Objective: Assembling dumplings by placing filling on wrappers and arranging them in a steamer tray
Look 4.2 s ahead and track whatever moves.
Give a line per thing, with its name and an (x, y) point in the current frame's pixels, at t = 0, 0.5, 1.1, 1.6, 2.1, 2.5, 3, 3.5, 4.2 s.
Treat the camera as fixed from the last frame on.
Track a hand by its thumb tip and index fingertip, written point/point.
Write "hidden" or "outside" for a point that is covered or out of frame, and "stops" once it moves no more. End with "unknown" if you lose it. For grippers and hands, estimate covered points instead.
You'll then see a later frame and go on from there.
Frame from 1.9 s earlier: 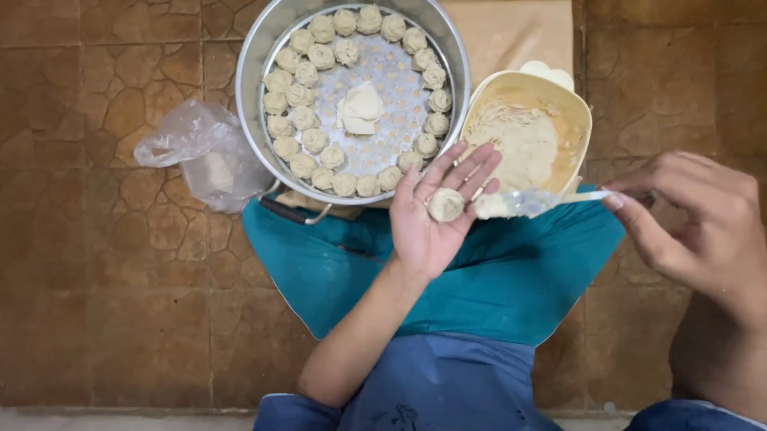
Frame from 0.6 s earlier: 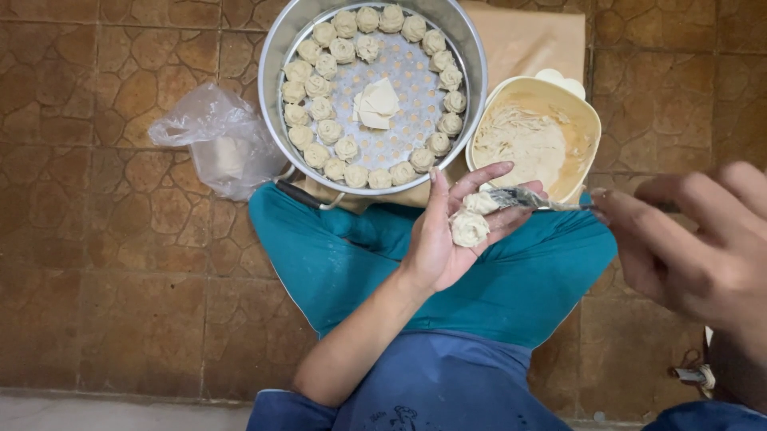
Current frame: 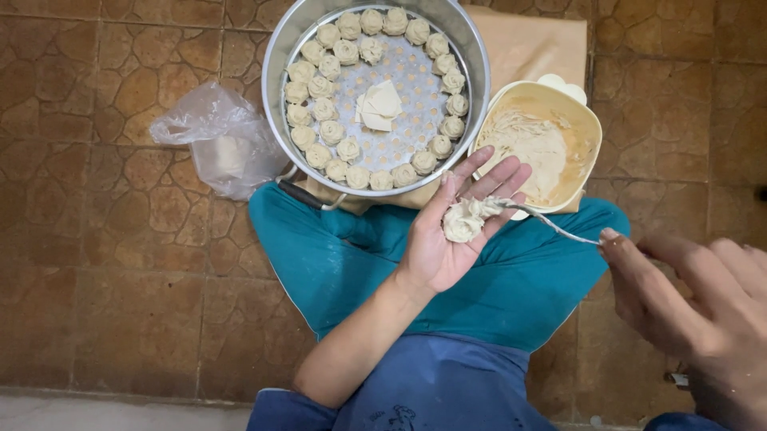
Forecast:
metal fork: (563, 232) (572, 248) (580, 238) (571, 240) (574, 232) (563, 247) (581, 238) (567, 226) (567, 248)
left hand: (445, 170)/(490, 150) (439, 169)/(478, 139) (450, 173)/(484, 140) (458, 186)/(475, 138) (449, 184)/(486, 148) (444, 186)/(472, 142) (453, 185)/(483, 144) (449, 186)/(478, 147) (445, 186)/(464, 146)
right hand: (625, 262)/(601, 234) (634, 274)/(611, 254) (635, 254)/(615, 247) (621, 246)/(617, 232) (612, 238)/(613, 228) (612, 254)/(600, 241) (631, 247)/(624, 239) (605, 238)/(605, 230) (615, 261)/(607, 244)

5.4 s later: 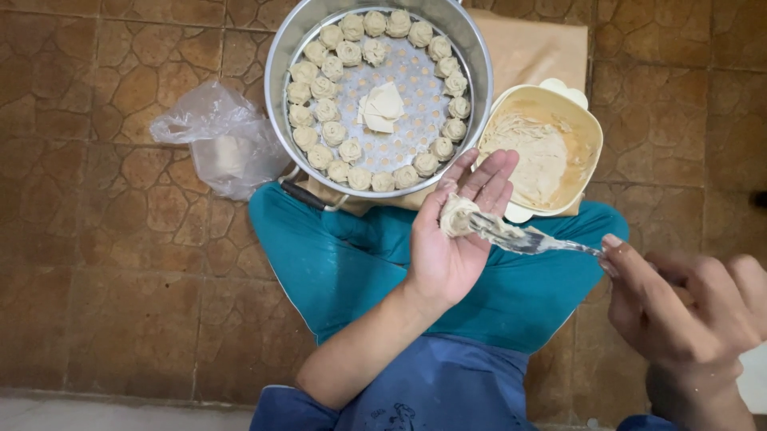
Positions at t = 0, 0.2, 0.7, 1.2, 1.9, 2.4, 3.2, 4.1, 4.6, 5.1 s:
metal fork: (569, 245) (564, 232) (573, 227) (569, 228) (572, 234) (573, 229) (564, 241) (600, 191) (549, 170) (533, 163)
rose-shaped dumpling: (458, 217) (462, 221) (460, 218) (460, 224) (455, 220) (464, 217) (457, 216) (438, 209) (426, 203) (428, 201)
left hand: (451, 185)/(476, 153) (456, 186)/(482, 156) (453, 186)/(481, 154) (458, 190)/(493, 158) (452, 188)/(491, 154) (459, 185)/(503, 158) (451, 175)/(490, 154) (406, 163)/(469, 144) (395, 160)/(455, 143) unknown
right hand: (620, 258)/(613, 239) (613, 241)/(605, 227) (621, 239)/(614, 228) (610, 234)/(605, 225) (614, 244)/(607, 228) (607, 238)/(601, 222) (604, 249)/(596, 236) (630, 200)/(632, 206) (555, 171)/(566, 180) (540, 167)/(548, 175)

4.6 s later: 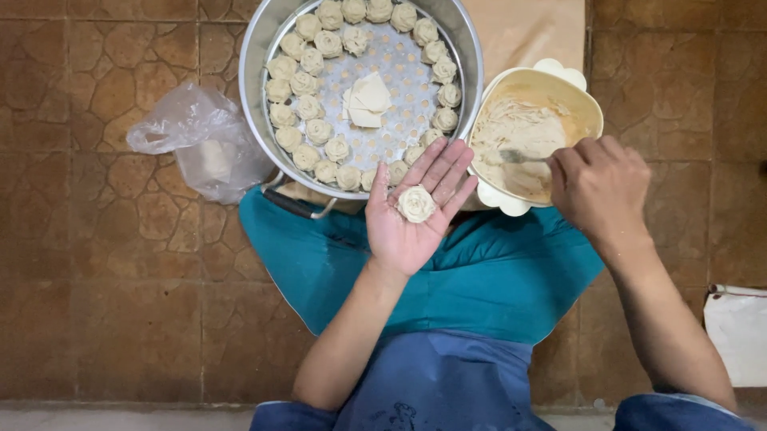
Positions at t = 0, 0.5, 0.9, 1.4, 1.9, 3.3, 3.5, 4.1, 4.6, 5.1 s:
metal fork: (545, 159) (528, 153) (536, 152) (565, 139) (538, 149) (553, 133) (538, 136) (540, 152) (553, 149) (539, 148)
rose-shaped dumpling: (416, 204) (418, 202) (420, 200) (422, 202) (424, 205) (420, 201) (419, 201) (424, 202) (430, 205) (436, 208)
right hand: (552, 160)/(564, 169) (536, 157)/(544, 165) (542, 152)/(548, 152) (582, 145)/(586, 146) (545, 152)/(558, 159) (564, 136)/(574, 148) (549, 140)/(557, 148) (551, 156)/(557, 157) (564, 154)/(580, 164) (545, 150)/(556, 159)

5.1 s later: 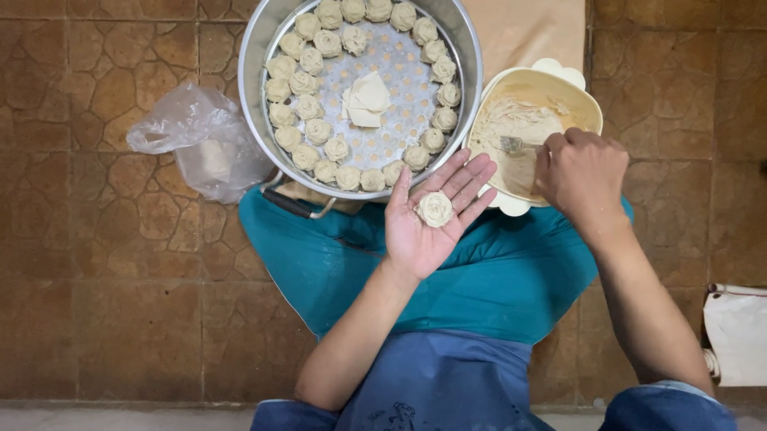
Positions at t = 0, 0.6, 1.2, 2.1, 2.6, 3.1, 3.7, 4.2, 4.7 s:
metal fork: (538, 147) (541, 146) (553, 142) (556, 139) (596, 136) (570, 137) (608, 135) (576, 211) (552, 195)
rose-shaped dumpling: (435, 208) (438, 210) (424, 203) (426, 204) (437, 202) (434, 206) (446, 205) (470, 232) (474, 241)
left hand: (404, 164)/(468, 151) (407, 165)/(471, 154) (396, 160)/(457, 145) (398, 161)/(458, 148) (407, 157)/(470, 147) (406, 164)/(466, 154) (421, 163)/(480, 155) (429, 173)/(518, 188) (418, 178)/(524, 202)
right hand: (545, 149)/(556, 158) (546, 147)/(553, 145) (561, 144)/(566, 141) (565, 144)/(573, 149) (620, 148)/(623, 150) (582, 140)/(587, 148) (634, 144)/(644, 149) (604, 210)/(607, 200) (588, 191)/(585, 179)

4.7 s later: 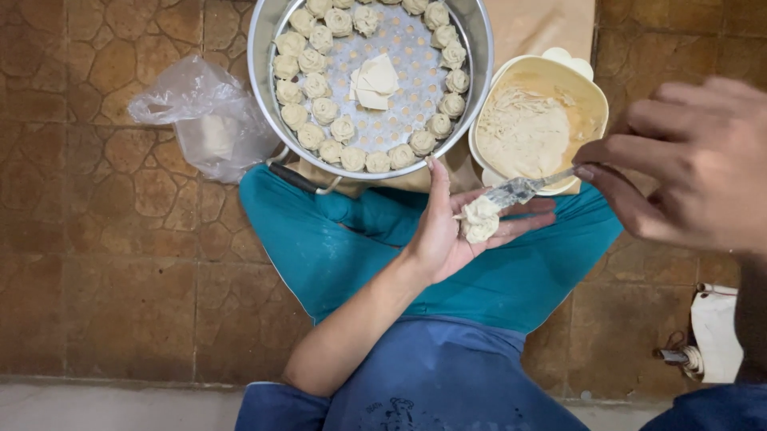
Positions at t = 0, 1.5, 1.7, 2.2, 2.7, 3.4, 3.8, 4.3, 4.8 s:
metal fork: (561, 176) (574, 182) (576, 186) (564, 205) (546, 216) (545, 227) (566, 215) (561, 234) (557, 220)
rose-shaped dumpling: (479, 221) (472, 218) (467, 215) (450, 204) (443, 196) (441, 193) (441, 189) (442, 192) (453, 197)
left hand: (428, 155)/(530, 185) (425, 151)/(527, 161) (428, 150)/(515, 147) (424, 148)/(477, 124) (414, 145)/(461, 115) (395, 148)/(457, 119) (389, 149)/(455, 120) (388, 149)/(459, 119) (397, 155)/(476, 131)
right hand: (596, 172)/(594, 160) (637, 184)/(608, 165) (633, 186)/(610, 168) (612, 224)/(588, 192) (600, 236)/(583, 217) (592, 234)/(573, 229) (609, 217)/(602, 215) (611, 236)/(598, 232) (599, 220)/(594, 217)

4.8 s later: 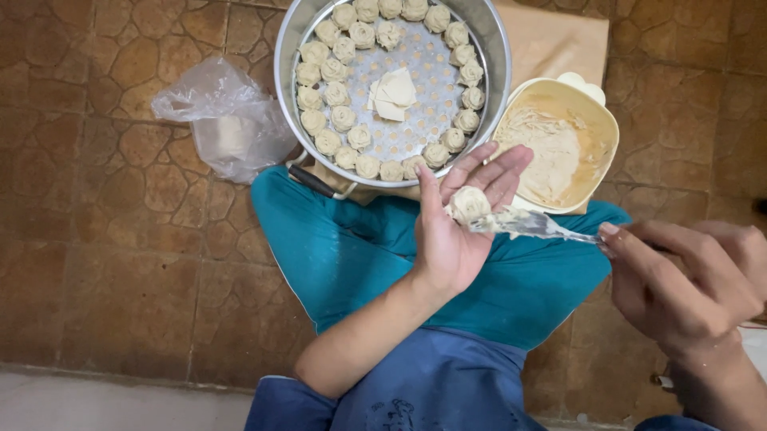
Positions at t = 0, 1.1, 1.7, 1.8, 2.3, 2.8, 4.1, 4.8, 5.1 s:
metal fork: (570, 235) (556, 185) (571, 178) (572, 181) (576, 196) (577, 221) (581, 164) (578, 171) (580, 171)
rose-shaped dumpling: (469, 207) (483, 228) (471, 219) (468, 218) (453, 207) (453, 203) (439, 198) (434, 199) (432, 201)
left hand: (417, 163)/(495, 145) (438, 161)/(540, 173) (432, 157)/(517, 149) (432, 157)/(510, 143) (414, 147)/(479, 121) (413, 149)/(476, 117) (406, 145)/(467, 124) (410, 149)/(463, 123) (408, 151)/(466, 124)
right hand: (612, 237)/(609, 234) (646, 196)/(584, 168) (618, 185)/(593, 169) (624, 185)/(596, 170) (615, 204)/(605, 182) (626, 238)/(616, 216) (601, 170)/(604, 173) (559, 188)/(582, 159) (457, 232)/(478, 155)

